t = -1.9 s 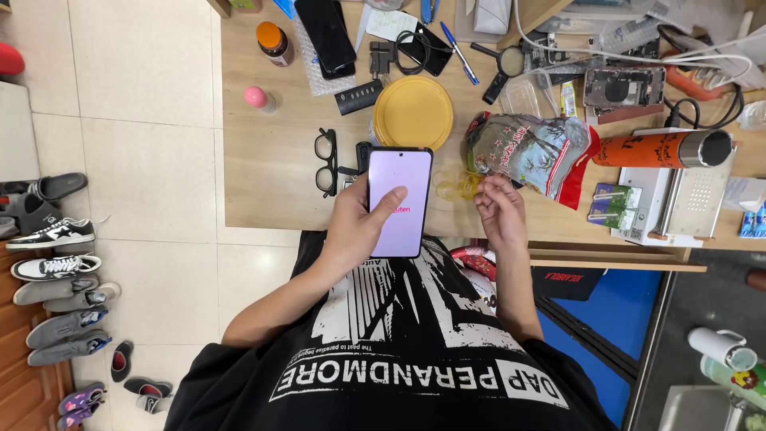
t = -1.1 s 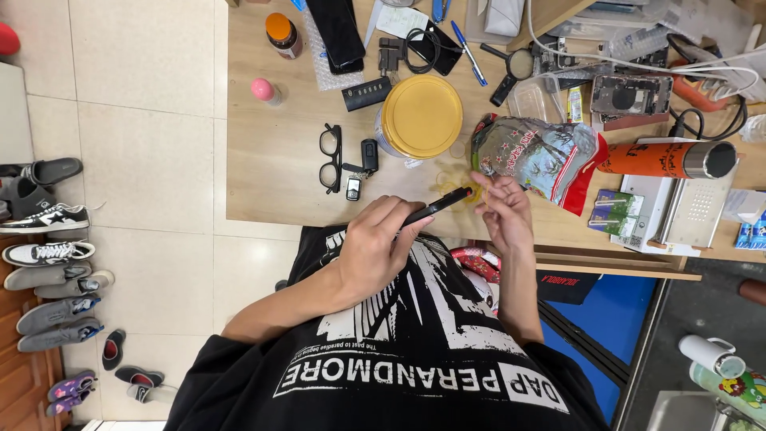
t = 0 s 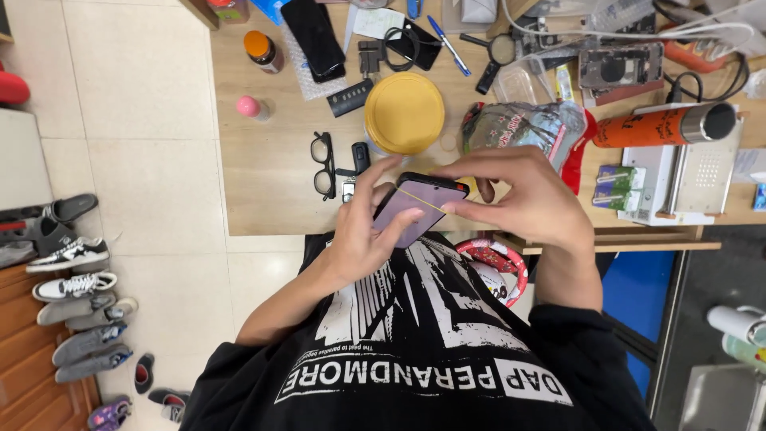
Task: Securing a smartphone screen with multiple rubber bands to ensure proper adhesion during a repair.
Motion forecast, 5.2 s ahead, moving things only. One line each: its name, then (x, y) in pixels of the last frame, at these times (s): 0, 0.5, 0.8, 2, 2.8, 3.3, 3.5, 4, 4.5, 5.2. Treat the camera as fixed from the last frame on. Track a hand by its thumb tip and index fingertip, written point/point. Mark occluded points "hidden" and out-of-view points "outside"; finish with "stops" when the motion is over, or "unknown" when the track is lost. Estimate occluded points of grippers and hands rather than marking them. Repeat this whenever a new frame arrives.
black smartphone with pug wallpaper: (415, 210) (389, 206) (395, 191) (403, 205) (397, 193) (411, 194) (418, 197) (405, 199) (404, 199) (426, 207)
yellow rubber band: (421, 200) (425, 176) (427, 177) (439, 183) (424, 174) (447, 189) (427, 192) (425, 183) (434, 185) (454, 202)
left hand: (416, 206)/(393, 157) (389, 200)/(359, 174) (392, 194)/(370, 179) (412, 200)/(385, 173) (401, 191)/(377, 169) (413, 198)/(404, 188) (414, 199)/(417, 191) (410, 195)/(395, 154) (406, 201)/(375, 174) (404, 210)/(421, 199)
right hand: (446, 206)/(430, 178) (538, 132)/(536, 161) (477, 174)/(465, 125) (478, 188)/(494, 192) (542, 165)/(530, 177) (452, 216)/(444, 151) (435, 225)/(415, 170) (458, 198)/(461, 183) (536, 172)/(524, 195) (444, 228)/(439, 185)

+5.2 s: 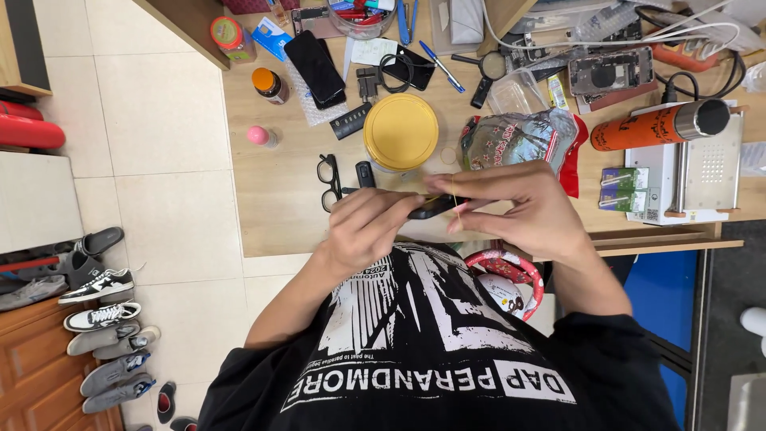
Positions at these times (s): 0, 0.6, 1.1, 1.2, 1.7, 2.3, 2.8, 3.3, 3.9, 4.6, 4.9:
black smartphone with pug wallpaper: (429, 208) (446, 200) (414, 239) (412, 245) (411, 253) (413, 251) (409, 241) (410, 240) (402, 236) (393, 219) (391, 218)
yellow rubber band: (455, 201) (433, 206) (419, 209) (416, 216) (414, 223) (417, 220) (411, 210) (410, 207) (405, 206) (392, 186) (389, 185)
left hand: (408, 212)/(423, 201) (429, 206)/(439, 192) (418, 230)/(399, 195) (414, 236)/(399, 203) (385, 217)/(393, 229) (384, 212)/(391, 230) (409, 245)/(413, 229) (408, 242)/(410, 231) (404, 243)/(399, 237) (395, 218)/(393, 213) (397, 215)/(391, 211)
right hand: (447, 227)/(438, 186) (456, 205)/(440, 194) (456, 208)/(449, 196) (446, 212)/(442, 208) (442, 228)/(443, 225) (445, 222)/(444, 224) (449, 212)/(442, 219) (451, 222)/(441, 221) (460, 207)/(466, 197) (470, 192)/(470, 190) (471, 193)/(475, 188)

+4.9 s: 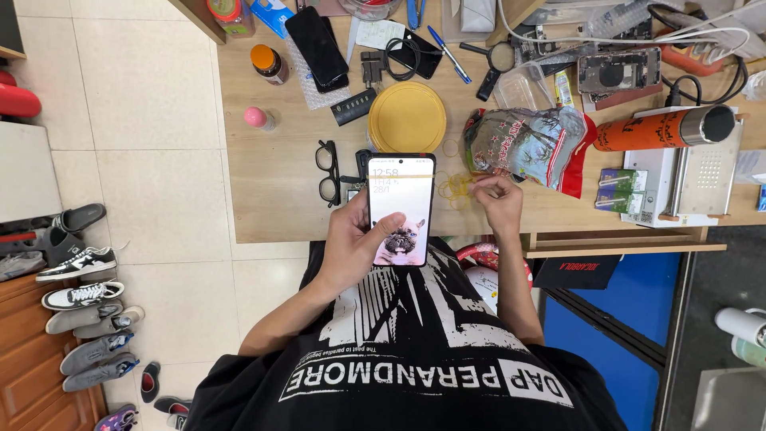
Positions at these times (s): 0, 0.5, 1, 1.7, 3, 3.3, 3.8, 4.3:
black smartphone with pug wallpaper: (400, 211) (398, 214) (407, 215) (418, 208) (404, 194) (423, 216) (438, 248) (436, 257)
yellow rubber band: (400, 176) (400, 176) (414, 191) (425, 201) (412, 225) hidden hidden hidden
yellow rubber band: (469, 186) (467, 190) (469, 185) (483, 176) hidden hidden (486, 212) (483, 215)
left hand: (406, 208)/(400, 204) (404, 211)/(400, 204) (407, 220)/(397, 223) (408, 222)/(403, 224) (394, 203)/(387, 174) (403, 226)/(408, 211) (416, 251)/(427, 234) (418, 263)/(426, 242)
right hand: (472, 187)/(477, 181) (467, 189)/(476, 185) (468, 184)/(477, 182) (508, 171)/(513, 161) (429, 205)/(432, 209) (466, 228)/(464, 206) (471, 249)/(473, 233) (470, 249)/(474, 236)

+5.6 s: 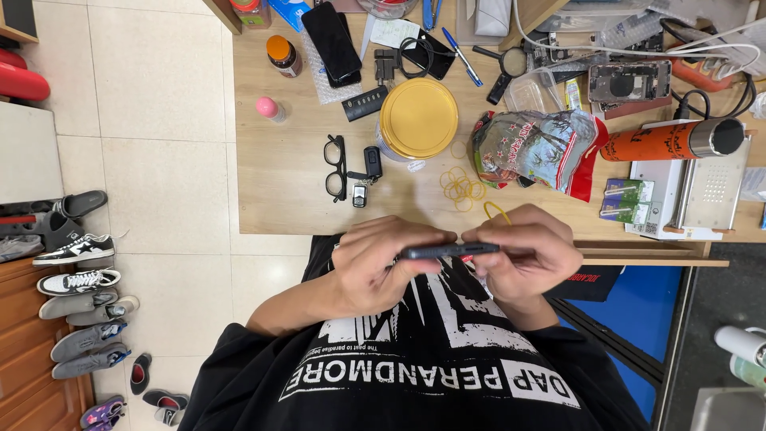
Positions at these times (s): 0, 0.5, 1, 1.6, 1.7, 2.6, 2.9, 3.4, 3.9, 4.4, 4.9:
black smartphone with pug wallpaper: (445, 251) (439, 247) (424, 213) (426, 205) (424, 206) (398, 193) (396, 190) (407, 198) (388, 190) (417, 200) (407, 188)
yellow rubber band: hidden hidden (415, 246) hidden hidden (384, 222) (391, 216) (387, 221) (382, 226) (387, 225) (391, 224)
yellow rubber band: (497, 213) (485, 209) (475, 170) (473, 167) (466, 169) (408, 188) (425, 183) (396, 189) (422, 178) (473, 195) (413, 188)
left hand: (440, 263)/(443, 238) (430, 261)/(434, 233) (419, 203)/(413, 205) (426, 201)/(419, 198) (425, 202)/(420, 199) (391, 189)/(386, 180) (389, 188)/(385, 181) (417, 193)/(411, 189) (385, 182)/(378, 171) (416, 206)/(412, 190) (405, 192)/(396, 178)
right hand: (477, 250)/(482, 232) (466, 254)/(469, 234) (463, 189)/(462, 185) (464, 189)/(465, 181) (498, 180)/(482, 155) (449, 185)/(462, 195) (517, 143)/(513, 152) (417, 219)/(387, 176) (537, 200)/(548, 209) (486, 203)/(480, 138) (439, 192)/(440, 169)

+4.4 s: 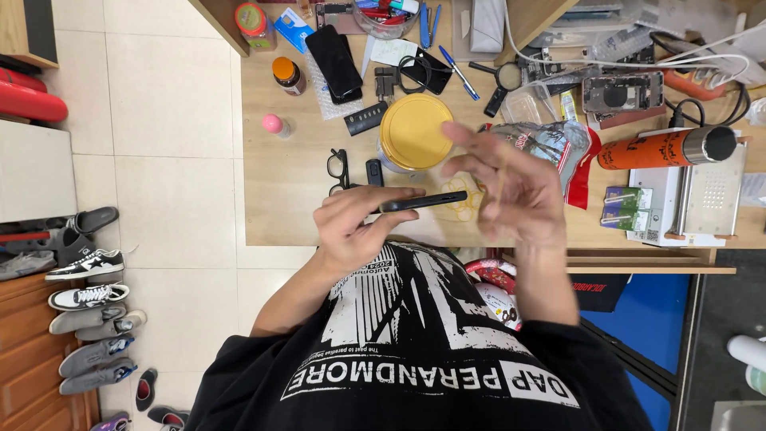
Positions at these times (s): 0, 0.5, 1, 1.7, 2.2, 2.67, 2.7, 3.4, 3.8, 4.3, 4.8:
black smartphone with pug wallpaper: (415, 204) (407, 194) (398, 198) (422, 201) (425, 221) (405, 238) (404, 239) (406, 248) (407, 238) (403, 241) (401, 241)
yellow rubber band: (387, 230) (391, 229) (395, 228) (407, 243) (415, 253) (400, 281) (399, 281) (405, 290) (403, 282) stops
yellow rubber band: (469, 198) (412, 192) (411, 189) (444, 201) (435, 204) (403, 206) (405, 206) (408, 221) (409, 213) (401, 217) (399, 228)
left hand: (415, 210)/(410, 194) (404, 198)/(396, 184) (394, 194)/(386, 179) (420, 199)/(427, 191) (434, 210)/(428, 199) (400, 211)/(398, 199) (395, 208)/(398, 199) (383, 221)/(388, 219) (389, 207)/(392, 200) (376, 211)/(384, 223) (378, 224)/(382, 235)
right hand: (483, 206)/(474, 142) (437, 196)/(437, 174) (528, 186)/(526, 208) (440, 222)/(431, 187) (450, 193)/(433, 178) (431, 204)/(433, 211) (430, 204)/(433, 212) (431, 223)/(434, 229) (433, 217)/(433, 221) (428, 212)/(426, 233) (424, 229)/(429, 256)

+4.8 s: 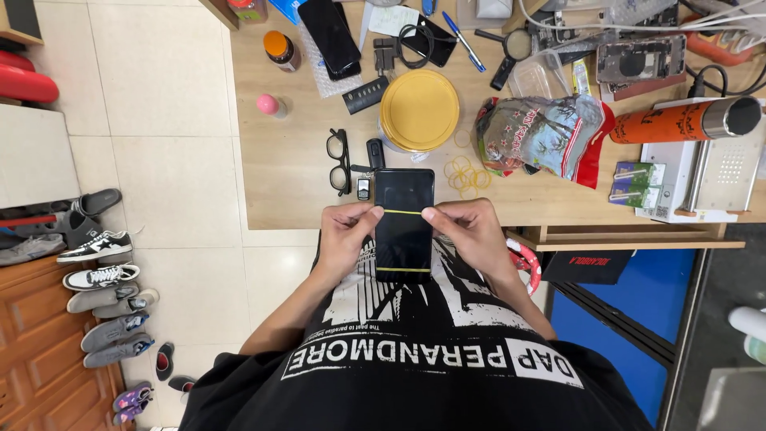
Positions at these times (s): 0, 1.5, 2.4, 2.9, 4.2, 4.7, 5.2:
black smartphone with pug wallpaper: (405, 225) (429, 216) (420, 218) (422, 217) (431, 205) (444, 210) (452, 209)
yellow rubber band: (403, 269) (416, 268) (413, 266) (415, 266) (422, 259) (430, 264) (437, 261)
yellow rubber band: (402, 212) (427, 218) (422, 220) (422, 226) (431, 223) (438, 237) (443, 239)
left hand: (380, 207)/(385, 219) (397, 202)/(410, 233) (395, 218)/(399, 223) (397, 225)/(397, 241) (403, 225)/(389, 251) (407, 244)/(396, 264) (412, 246)/(413, 253)
right hand: (429, 212)/(433, 240) (449, 215)/(432, 208) (451, 215)/(446, 233) (444, 226)/(442, 244) (460, 222)/(452, 226) (470, 241)/(462, 239) (477, 245)/(469, 246)

